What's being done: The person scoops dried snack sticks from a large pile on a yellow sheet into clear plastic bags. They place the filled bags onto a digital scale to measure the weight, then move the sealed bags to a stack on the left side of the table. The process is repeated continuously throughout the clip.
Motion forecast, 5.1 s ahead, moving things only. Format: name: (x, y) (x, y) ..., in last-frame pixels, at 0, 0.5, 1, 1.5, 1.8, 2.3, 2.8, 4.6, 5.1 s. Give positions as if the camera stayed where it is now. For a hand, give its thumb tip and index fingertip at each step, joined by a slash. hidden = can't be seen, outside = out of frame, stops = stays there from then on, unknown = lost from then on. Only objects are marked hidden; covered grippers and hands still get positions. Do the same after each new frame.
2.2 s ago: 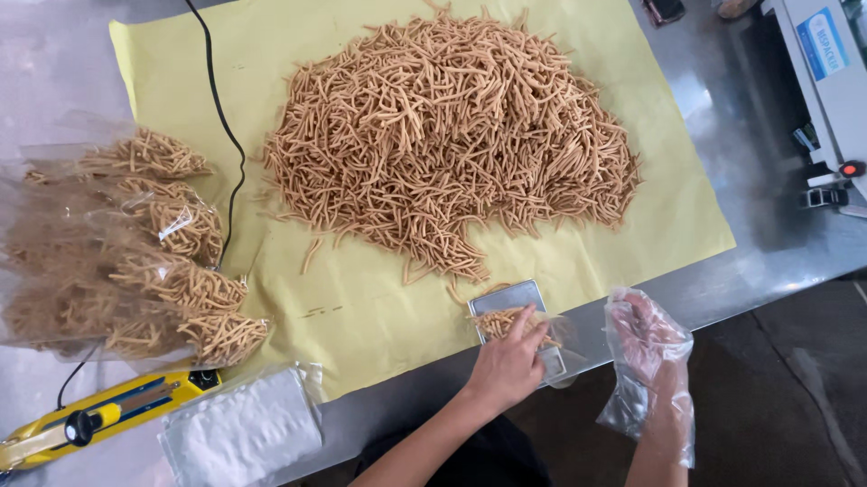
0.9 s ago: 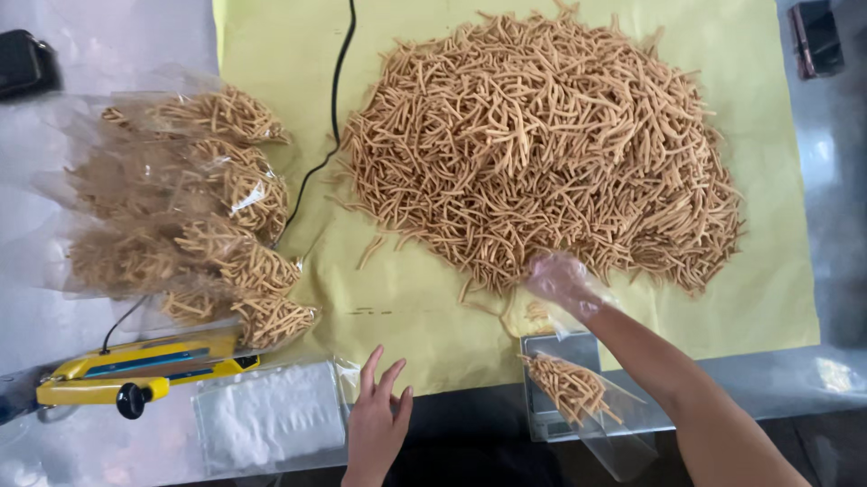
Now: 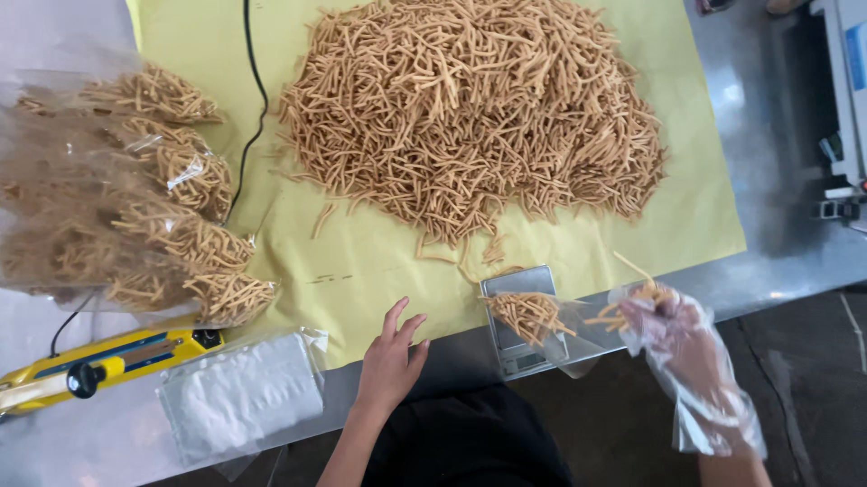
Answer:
clear plastic bag of snack sticks: (531, 318) (531, 318) (531, 318) (531, 318) (517, 309) (322, 212) (211, 211) stops
clear plastic bag of snack sticks: hidden hidden hidden hidden hidden hidden hidden (229, 364) (280, 383)
small bunch of snack sticks: (626, 300) (593, 330) hidden hidden hidden hidden hidden hidden hidden
left hand: (425, 343)/(422, 317) (432, 353)/(430, 325) (434, 354)/(431, 326) (478, 351)/(482, 324) (547, 345)/(556, 328) (287, 246)/(276, 197) (212, 303)/(197, 302) (234, 353)/(219, 343) (272, 350)/(274, 343)
right hand: (641, 313)/(628, 305) (595, 348)/(599, 332) (612, 341)/(613, 327) (635, 330)/(636, 316) (643, 312)/(647, 303) (579, 277)/(580, 267) (535, 275)/(535, 268) (473, 245)/(469, 241) (433, 265)/(434, 262)

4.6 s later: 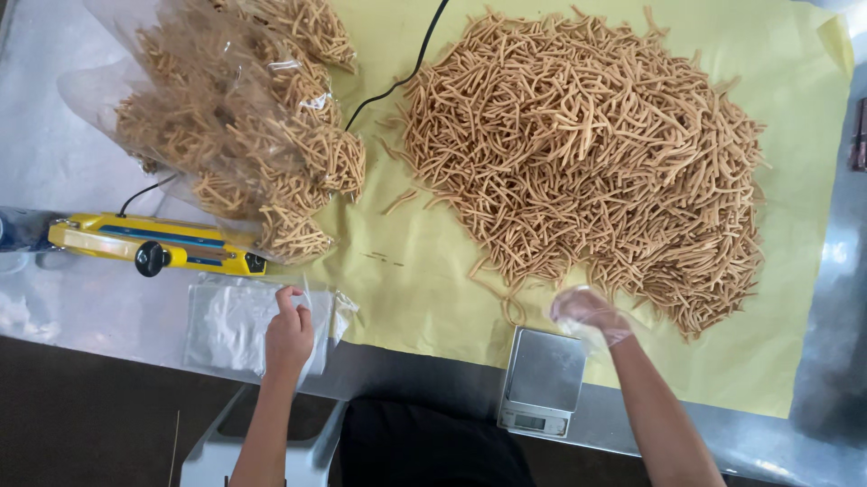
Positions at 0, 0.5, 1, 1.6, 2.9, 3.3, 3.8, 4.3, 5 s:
clear plastic bag of snack sticks: (295, 314) (331, 352) (407, 272) (481, 228) (586, 283) (587, 283) (610, 283) (604, 280) (583, 280)
handful of snack sticks: hidden hidden hidden hidden hidden hidden (664, 266) (668, 256) (598, 270)
left hand: (303, 306)/(295, 290) (336, 318)/(340, 312) (419, 304)/(428, 264) (477, 263)/(494, 220) (609, 316)/(626, 258) (569, 310)/(577, 239) (581, 309)/(597, 241) (588, 305)/(602, 236) (574, 297)/(591, 237)
right hand: (554, 301)/(550, 295) (508, 303)/(509, 299) (520, 317)/(483, 318) (587, 211)/(559, 190) (740, 309)/(738, 269) (747, 337)/(718, 309) (695, 278)/(716, 272) (712, 275)/(694, 248) (624, 283)/(627, 261)

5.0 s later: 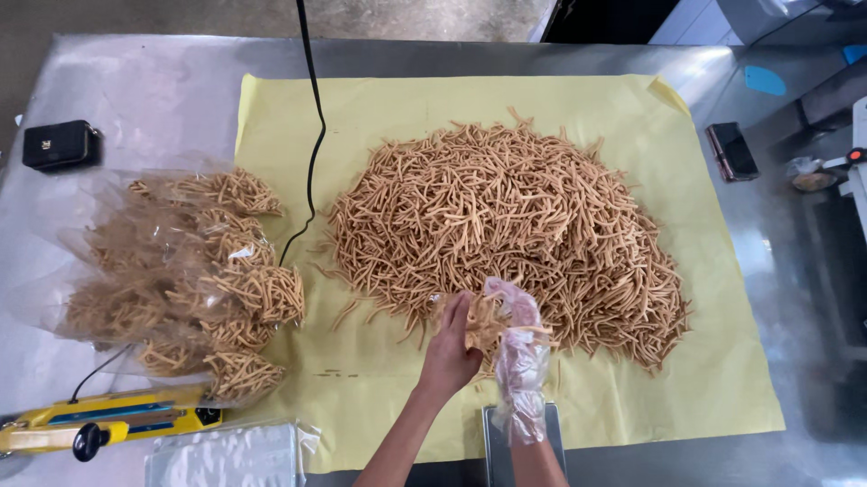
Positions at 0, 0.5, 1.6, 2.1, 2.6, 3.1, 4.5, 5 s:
clear plastic bag of snack sticks: (474, 331) (477, 332) (446, 415) outside outside outside (383, 332) (252, 101)
left hand: (475, 348)/(467, 293) (436, 333)/(472, 307) (459, 452)/(475, 404) outside/(583, 471) outside/(586, 484) outside/(504, 475) (354, 339)/(381, 292) (203, 55)/(198, 28)
right hand: (514, 324)/(515, 304) (550, 349)/(557, 332) (605, 464)/(605, 446) outside/(628, 485) outside/(631, 483) outside/(638, 471) (569, 396)/(572, 381) (538, 394)/(528, 373)

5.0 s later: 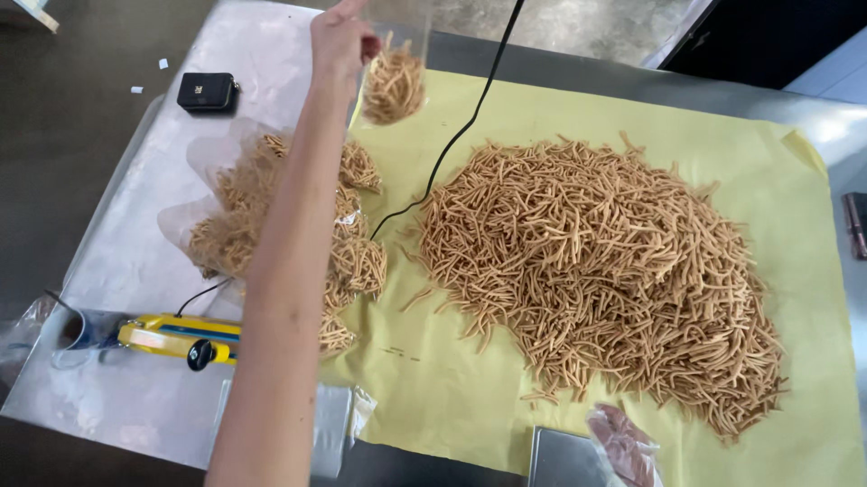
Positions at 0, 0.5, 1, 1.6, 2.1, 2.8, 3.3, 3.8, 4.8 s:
clear plastic bag of snack sticks: (394, 78) (387, 139) (383, 154) stops
clear plastic bag of snack sticks: hidden hidden hidden (302, 407) (299, 403) (422, 305) (452, 299) (451, 302) (478, 305)
left hand: (366, 29)/(368, 3) (370, 139)/(369, 136) (358, 309)/(351, 308) (328, 433)/(324, 426) (296, 403)/(289, 395) (419, 358)/(434, 318) (487, 326)/(493, 297) (490, 319)/(498, 286) (468, 333)/(459, 278)
right hand: (605, 419)/(593, 396) (592, 400)/(580, 386) (588, 414)/(569, 390) (563, 420)/(563, 402) (589, 395)/(577, 390) (576, 312)/(556, 302) (588, 301)/(575, 286) (608, 287)/(589, 273) (510, 352)/(470, 346)

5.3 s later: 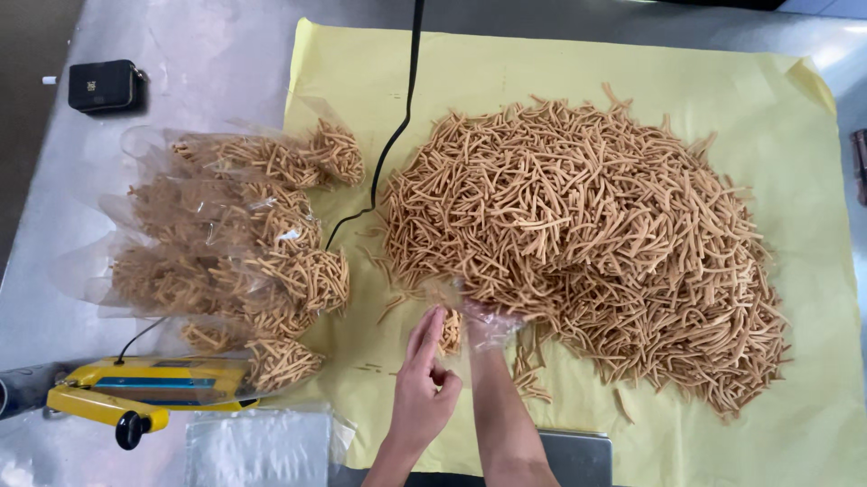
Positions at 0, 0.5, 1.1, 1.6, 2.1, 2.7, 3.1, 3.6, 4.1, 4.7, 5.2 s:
clear plastic bag of snack sticks: (447, 329) (465, 337) (461, 326) (466, 345) (454, 340) (411, 343) (400, 334) (405, 338) (407, 346) (407, 372) (405, 422)
handful of snack sticks: (499, 287) (558, 307) (556, 352) (477, 344) hidden hidden hidden hidden hidden hidden hidden
left hand: (449, 376)/(438, 308) (457, 376)/(453, 308) (480, 370)/(467, 306) (470, 365)/(455, 304) (440, 374)/(430, 313) (395, 331)/(401, 322) (357, 317)/(349, 312) (365, 324)/(362, 327) (400, 365)/(400, 359) (399, 403)/(413, 363) (383, 448)/(400, 417)
right hand: (523, 292)/(506, 272) (586, 311)/(563, 286) (589, 363)/(564, 316) (512, 349)/(509, 315) (546, 352)/(543, 298) (571, 401)/(579, 379) (571, 439)/(573, 415) (555, 441)/(561, 414) (475, 380)/(465, 378) (522, 339)/(508, 329) (537, 415)/(521, 398)

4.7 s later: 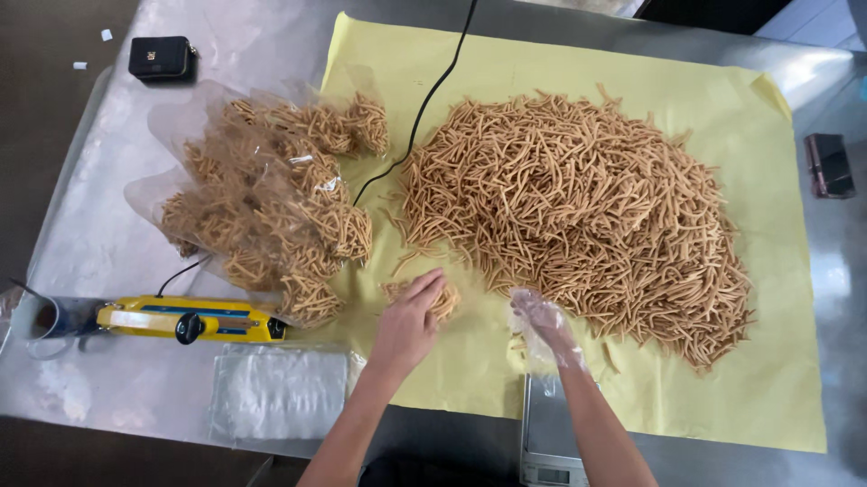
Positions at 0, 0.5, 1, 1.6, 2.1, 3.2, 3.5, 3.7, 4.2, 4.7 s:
clear plastic bag of snack sticks: (429, 298) (426, 339) (479, 363) (660, 477) (646, 466) (623, 455) stops
left hand: (425, 314)/(438, 281) (410, 349)/(426, 323) (470, 383)/(492, 353) (641, 486)/(678, 459) outside/(676, 466) (571, 440)/(578, 426) (585, 453)/(591, 439) (571, 450)/(577, 436) (548, 434)/(553, 419) (535, 431)/(541, 415)
right hand: (524, 297)/(512, 291) (536, 362)/(521, 351) (571, 422)/(566, 404) outside outside outside (670, 485)/(660, 470) (624, 452)/(620, 434) (604, 451)/(600, 440) (687, 475)/(680, 455)

